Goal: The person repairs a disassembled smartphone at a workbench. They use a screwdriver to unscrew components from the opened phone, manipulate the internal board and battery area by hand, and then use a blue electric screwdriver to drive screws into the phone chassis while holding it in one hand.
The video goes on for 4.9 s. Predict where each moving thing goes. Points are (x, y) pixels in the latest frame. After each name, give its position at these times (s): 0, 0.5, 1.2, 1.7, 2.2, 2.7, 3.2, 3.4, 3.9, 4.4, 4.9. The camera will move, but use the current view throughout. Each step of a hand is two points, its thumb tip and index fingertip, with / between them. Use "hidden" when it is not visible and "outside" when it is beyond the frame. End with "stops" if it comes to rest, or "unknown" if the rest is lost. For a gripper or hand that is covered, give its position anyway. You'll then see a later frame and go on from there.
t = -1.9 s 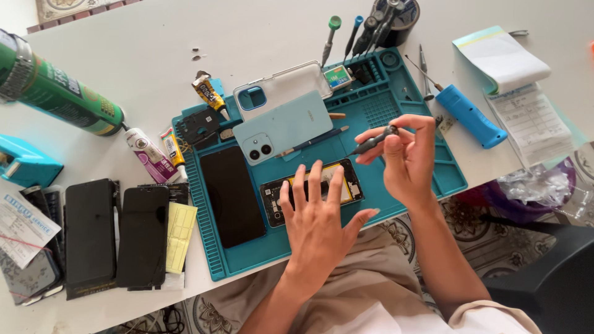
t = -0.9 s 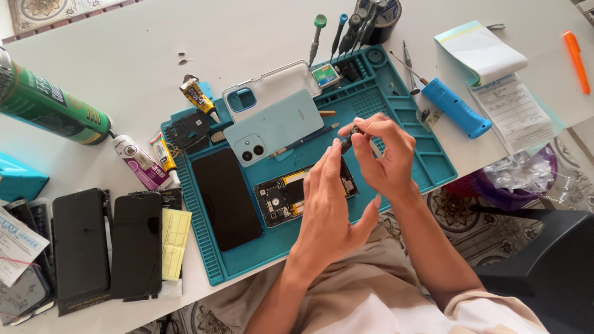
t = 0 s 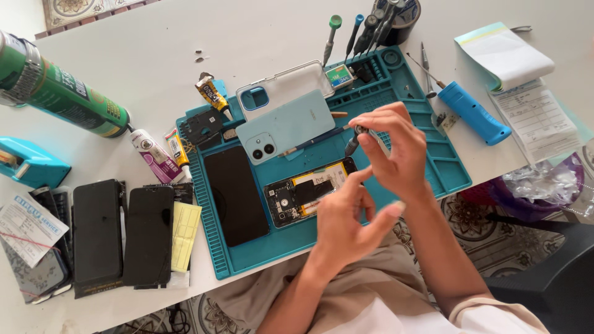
gray precision screwdriver: (355, 140) (359, 148) (361, 149) (362, 149) (375, 138) (363, 159) (374, 142) (379, 144) (375, 149) (373, 149) (367, 146)
left hand: (399, 204)/(364, 160) (401, 208)/(359, 176) (392, 202)/(330, 158) (402, 210)/(373, 220) (389, 199)/(339, 167) (381, 197)/(324, 153) (324, 179)/(304, 147) (352, 191)/(349, 178) (400, 223)/(388, 205) stops
right hand: (356, 133)/(359, 124) (360, 146)/(367, 132) (361, 148)/(375, 133) (363, 149)/(377, 133) (389, 139)/(403, 126) (385, 164)/(393, 145) (396, 147)/(407, 132) (397, 143)/(408, 131) (381, 144)/(396, 135) (379, 144)/(394, 133) (375, 143)/(373, 131)

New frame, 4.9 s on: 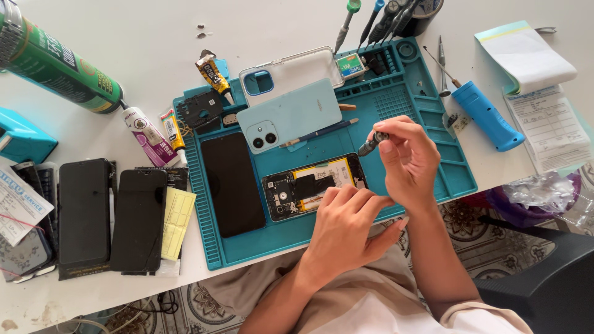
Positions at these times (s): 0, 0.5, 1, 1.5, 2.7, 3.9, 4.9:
left hand: (400, 224)/(389, 204) (400, 217)/(375, 195) (408, 230)/(375, 203) (397, 236)/(370, 215) (383, 214)/(367, 217) (383, 213)/(367, 215) (388, 214)/(342, 162)
right hand: (381, 140)/(380, 128) (372, 151)/(367, 135) (371, 149)/(372, 134) (371, 151)/(386, 134) (378, 148)/(393, 131) (384, 141)/(400, 130) (370, 155)/(372, 135)

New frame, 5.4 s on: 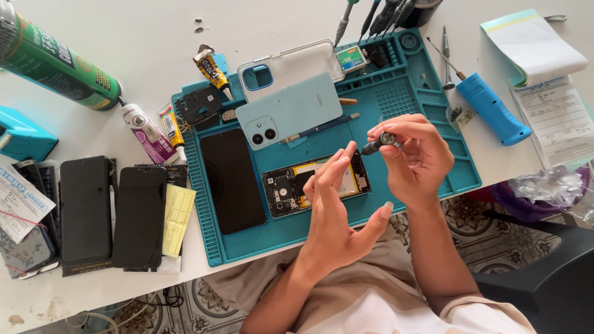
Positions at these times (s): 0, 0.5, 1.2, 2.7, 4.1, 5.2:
gray precision screwdriver: (376, 145) (388, 143) (378, 140) (382, 146) (374, 144) (361, 150)
left hand: (388, 207)/(347, 157) (387, 207)/(352, 159) (388, 207)/(358, 162) (379, 205)/(344, 160) (351, 178)/(315, 142) (387, 197)/(348, 162)
right hand: (381, 146)/(389, 126) (394, 132)/(403, 117) (382, 132)/(396, 125) (388, 142)/(397, 132) (395, 141)/(405, 133) (369, 146)/(380, 141)

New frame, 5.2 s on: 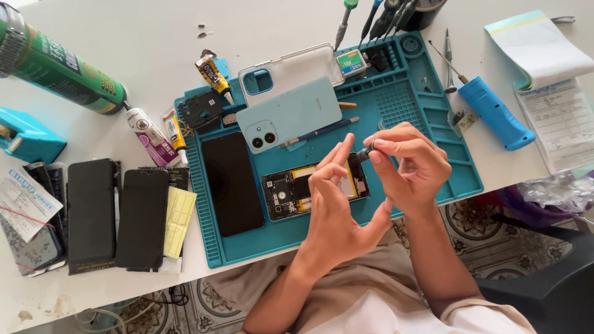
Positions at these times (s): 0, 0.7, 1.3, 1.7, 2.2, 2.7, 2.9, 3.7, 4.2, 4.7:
gray precision screwdriver: (362, 154) (370, 155) (374, 156) (369, 156) (371, 155) (371, 154) (370, 154) (379, 162) (373, 160) (372, 158)
left hand: (388, 201)/(348, 166) (352, 201)/(329, 205) (350, 201)/(331, 206) (349, 202)/(331, 206) (349, 202)/(332, 199) (363, 204)/(341, 186) (380, 211)/(354, 172) (371, 215)/(341, 177) (372, 208)/(348, 173) (373, 208)/(350, 172)
right hand: (370, 149)/(381, 145) (372, 154)/(386, 143) (376, 157)/(390, 145) (375, 155)/(388, 144) (375, 150)/(388, 141) (375, 149)/(389, 140) (375, 149)/(387, 140) (375, 158)/(392, 146) stops

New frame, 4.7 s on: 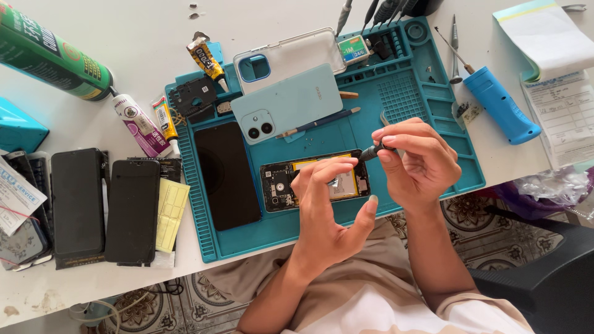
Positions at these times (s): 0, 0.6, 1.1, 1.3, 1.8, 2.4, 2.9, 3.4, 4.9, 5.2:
gray precision screwdriver: (373, 151) (367, 149) (369, 150) (365, 155) (379, 154) (393, 114) (397, 115) (393, 86) stops
opened smartphone with exposed battery: (315, 181) (315, 181) (315, 181) (315, 181) (315, 181) (315, 181) (315, 181) (316, 181) (327, 191) (315, 175)
blue electric screwdriver: (501, 105) (501, 105) (501, 105) (501, 105) (501, 105) (501, 105) (501, 105) (501, 105) (486, 94) (510, 102)
left hand: (372, 201)/(350, 165) (380, 203)/(339, 148) (386, 207)/(345, 148) (381, 212)/(345, 154) (374, 202)/(344, 156) (375, 202)/(358, 165) (423, 275)/(405, 240) (403, 329)/(394, 270) (348, 192)/(322, 146) (347, 194)/(300, 143)
right hand: (376, 148)/(389, 138) (369, 147)/(381, 136) (370, 147)/(381, 139) (372, 145)/(379, 134) (380, 151)/(392, 137) (407, 112)/(426, 116) (402, 126)/(413, 116) (368, 210)/(353, 196) (458, 102)/(489, 79) (523, 87)/(514, 74)

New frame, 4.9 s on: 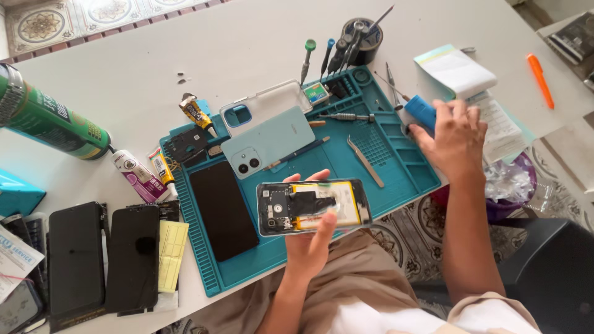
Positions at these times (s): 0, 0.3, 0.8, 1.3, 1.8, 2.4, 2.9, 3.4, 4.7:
opened smartphone with exposed battery: (313, 206) (301, 193) (281, 190) (267, 183) (248, 183) (246, 193) (239, 203) (239, 209) (251, 195)
blue electric screwdriver: (426, 116) (445, 119) (361, 184) (372, 196) (386, 203) (378, 205) (377, 206) (373, 207) (368, 205)
left hand: (332, 210)/(302, 174) (331, 210)/(282, 173) (229, 232)/(254, 190) (276, 214)/(239, 185) (266, 209)/(233, 185) (237, 226)/(226, 190) (254, 221)/(232, 191) (245, 224)/(229, 196) (259, 209)/(234, 188)
right hand: (406, 125)/(425, 104) (450, 106)/(442, 98) (361, 187)/(343, 171) (372, 206)/(347, 178) (384, 216)/(358, 190) (376, 220)/(351, 195) (374, 222)/(348, 194) (368, 221)/(345, 192) (365, 219)/(340, 187)

